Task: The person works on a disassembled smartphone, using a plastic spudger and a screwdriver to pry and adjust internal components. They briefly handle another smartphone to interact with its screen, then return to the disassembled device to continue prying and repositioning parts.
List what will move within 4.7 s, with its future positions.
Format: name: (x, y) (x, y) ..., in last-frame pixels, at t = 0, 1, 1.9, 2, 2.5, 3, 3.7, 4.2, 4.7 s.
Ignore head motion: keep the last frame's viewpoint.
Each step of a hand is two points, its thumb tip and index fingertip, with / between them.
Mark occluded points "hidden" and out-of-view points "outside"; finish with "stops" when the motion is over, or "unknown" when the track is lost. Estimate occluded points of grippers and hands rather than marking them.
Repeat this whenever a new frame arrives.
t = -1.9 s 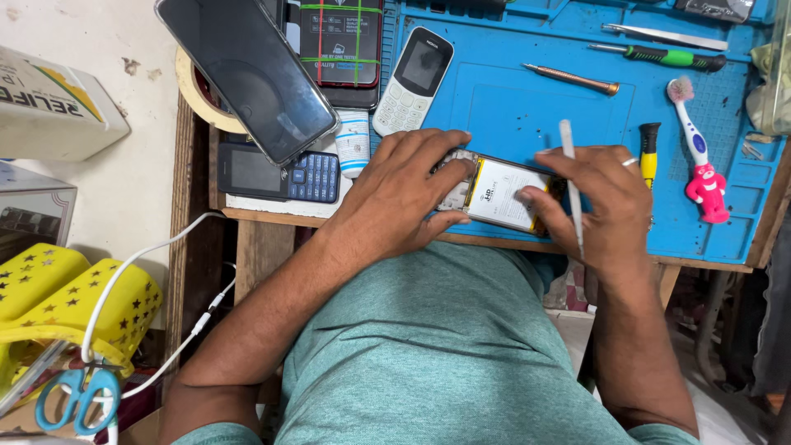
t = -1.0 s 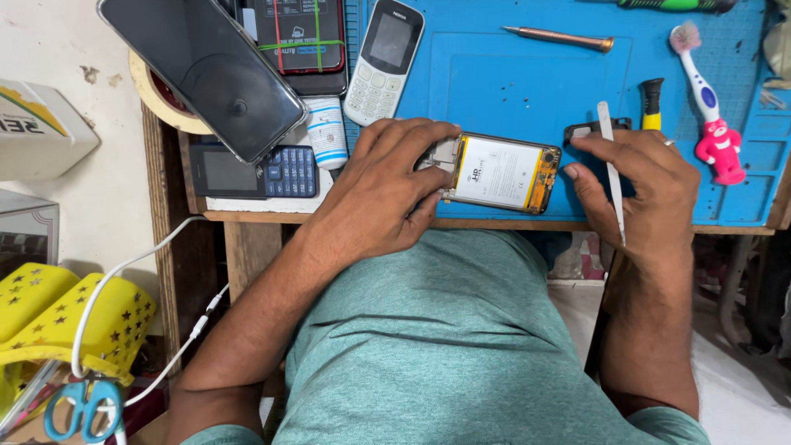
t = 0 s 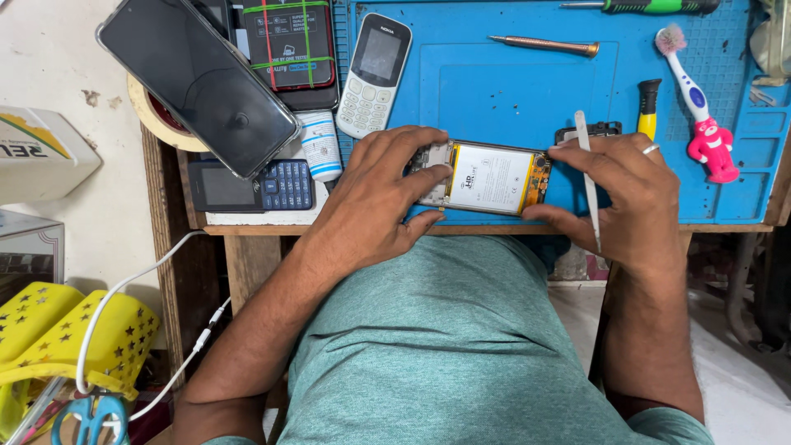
flat silver spudger: (590, 182) (567, 188) (571, 189) (571, 189) (572, 188) (573, 191) (535, 204) (512, 195) (503, 199)
right hand: (529, 213)/(558, 153) (515, 218)/(538, 159) (519, 218)/(541, 160) (519, 217)/(542, 159) (520, 219)/(544, 162) (520, 221)/(544, 164) (503, 189)/(509, 179) (480, 182)/(492, 179) (481, 179)/(483, 179)

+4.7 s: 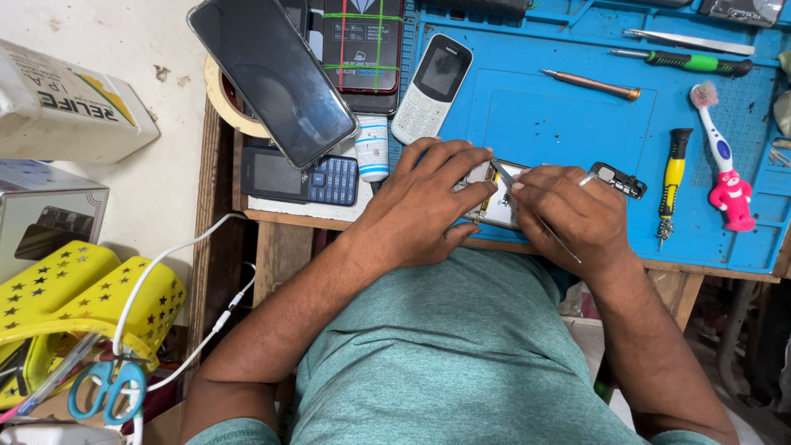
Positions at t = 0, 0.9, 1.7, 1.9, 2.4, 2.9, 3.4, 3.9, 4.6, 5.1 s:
disassembled smartphone with white battery: (503, 197) (526, 202) stops
flat silver spudger: (536, 213) (587, 225) (564, 216) (566, 215) (572, 208) (511, 216) (542, 215) (544, 197) (550, 197) (594, 169)
smartphone in clear case: (273, 74) (238, 38) (245, 49) (250, 62) (252, 88) (457, 128) (486, 124) (475, 116) (491, 118) (479, 118)
left hand: (470, 233)/(491, 189) (293, 39)/outside (284, 55)/outside (288, 67)/outside (287, 74)/outside (515, 134)/outside (395, 55)/(540, 65) (362, 74)/(518, 53) (408, 61)/(533, 48) (402, 70)/(523, 65)
right hand: (516, 192)/(520, 191) (553, 197)/(546, 181) (545, 209)/(533, 187) (546, 209)/(534, 186) (541, 201)/(522, 184) (455, 246)/(455, 184) (497, 236)/(478, 178) (499, 200)/(500, 161) (478, 201)/(496, 163) (524, 195)/(555, 160)

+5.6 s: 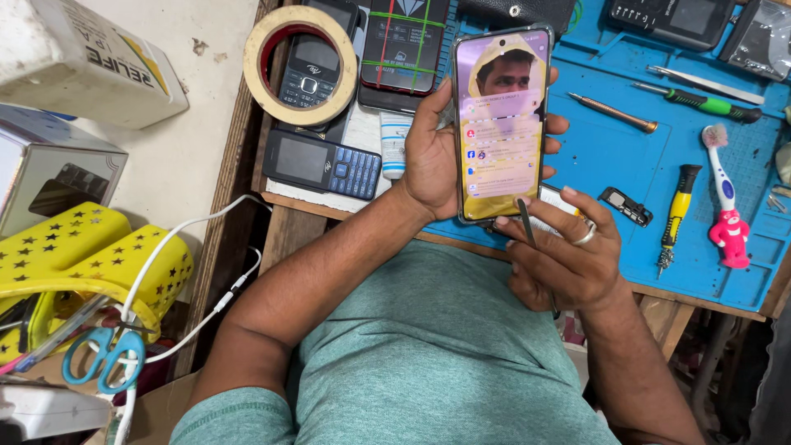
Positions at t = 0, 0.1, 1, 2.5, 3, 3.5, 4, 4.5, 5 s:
flat silver spudger: (528, 229) (545, 223) (592, 137) (551, 117) stops
smartphone in clear case: (501, 125) (504, 125) (369, 83) (336, 100) (340, 93) (330, 72) (341, 59) (338, 76) (330, 65)
left hand: (440, 79)/(539, 82) (442, 79)/(543, 84) (300, 49)/(391, 34) (278, 128)/(347, 66) (328, 142)/(353, 70) (327, 164)/(337, 44) (384, 156)/(343, 50) (386, 138)/(353, 74) (276, 126)/(307, 31)
right hand: (516, 253)/(516, 252) (531, 221)/(525, 228) (572, 169)/(558, 144) (361, 180)/(404, 30) (353, 182)/(410, 39) (500, 210)/(525, 128) (526, 217)/(550, 175) (523, 213)/(537, 180) (399, 246)/(399, 176)

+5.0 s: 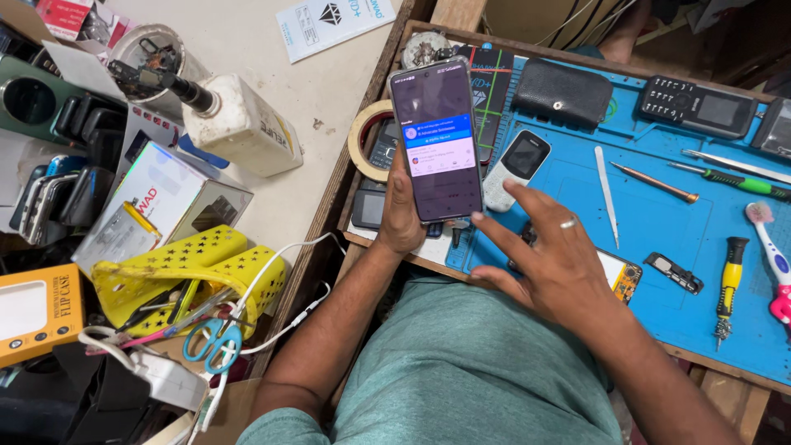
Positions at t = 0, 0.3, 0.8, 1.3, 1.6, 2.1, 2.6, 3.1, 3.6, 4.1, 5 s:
smartphone in clear case: (436, 141) (438, 140) (442, 141) (448, 141) (451, 139) (452, 139) (459, 143) (459, 146) (459, 140) stops
left hand: (398, 176)/(420, 121) (388, 177)/(426, 124) (390, 178)/(431, 126) (392, 182)/(436, 129) (405, 177)/(436, 128) (404, 186)/(435, 127) (409, 190)/(442, 128) (412, 193)/(442, 127) (447, 208)/(446, 133) (449, 201)/(446, 130) (446, 213)/(443, 129)
right hand: (474, 281)/(480, 221) (455, 277)/(468, 215) (448, 283)/(452, 213) (445, 282)/(454, 213) (464, 253)/(478, 206) (458, 272)/(467, 212) (441, 219)/(474, 121) (438, 190)/(471, 91) (475, 208)/(499, 152) (483, 222)/(491, 191) (450, 263)/(467, 188)

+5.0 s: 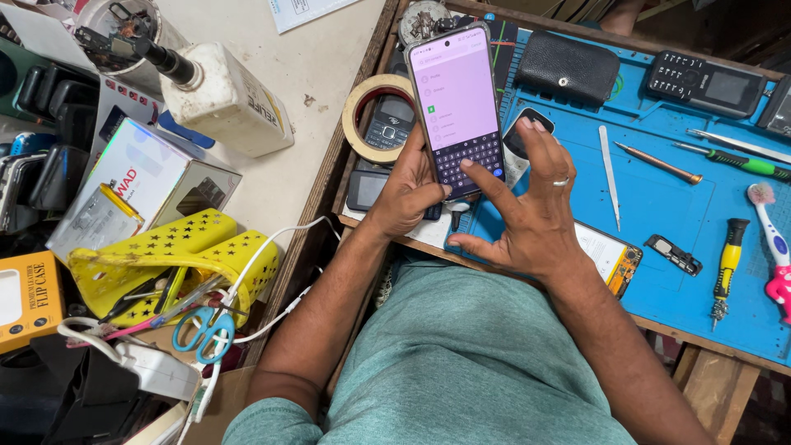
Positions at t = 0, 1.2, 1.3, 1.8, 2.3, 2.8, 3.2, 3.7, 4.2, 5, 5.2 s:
left hand: (441, 193)/(437, 104) (448, 196)/(441, 102) (448, 196)/(443, 102) (453, 192)/(445, 108) (453, 191)/(447, 112) (456, 190)/(449, 114) (456, 193)/(450, 112) (405, 158)/(439, 102) (412, 164)/(449, 112) stops
right hand: (446, 245)/(463, 167) (510, 179)/(489, 160) (510, 181)/(487, 159) (518, 176)/(507, 158) (505, 181)/(509, 153) (447, 195)/(471, 99) (526, 174)/(537, 168) (510, 183)/(491, 165) (456, 191)/(479, 123) (500, 181)/(509, 149) (501, 196)/(485, 172)

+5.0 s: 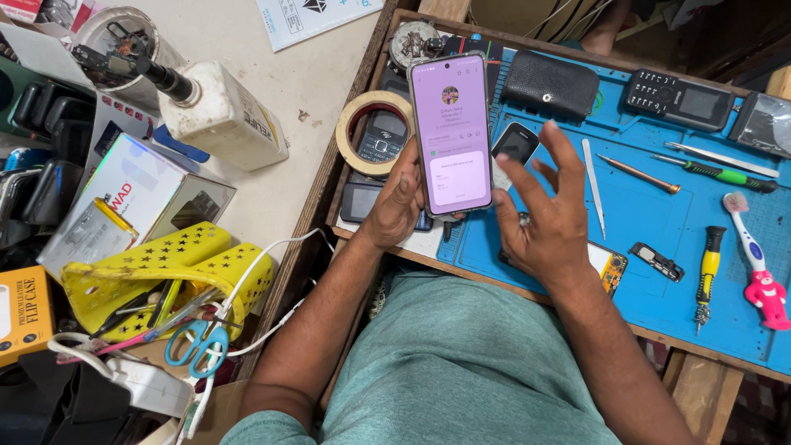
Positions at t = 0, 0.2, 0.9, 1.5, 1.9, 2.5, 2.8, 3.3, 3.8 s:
smartphone in clear case: (451, 133) (451, 132) (445, 139) (389, 130) (434, 148) (433, 156) (456, 155) (413, 176) (389, 176)
roll of masking tape: (376, 133) (376, 133) (376, 133) (376, 133) (376, 133) (376, 133) (371, 124) (340, 99) (312, 111)
left hand: (406, 175)/(440, 126) (404, 175)/(439, 125) (391, 150)/(435, 119) (391, 139)/(392, 128) (424, 159)/(425, 144) (382, 177)/(369, 99) (395, 164)/(371, 135) (403, 145)/(310, 103) (380, 147)/(278, 109)
right hand: (490, 192)/(499, 161) (492, 206)/(476, 183) (535, 189)/(533, 175) (486, 208)/(494, 174) (454, 214)/(453, 165) (460, 222)/(457, 171) (476, 223)/(477, 171) (436, 227)/(430, 186) (432, 230)/(407, 209)

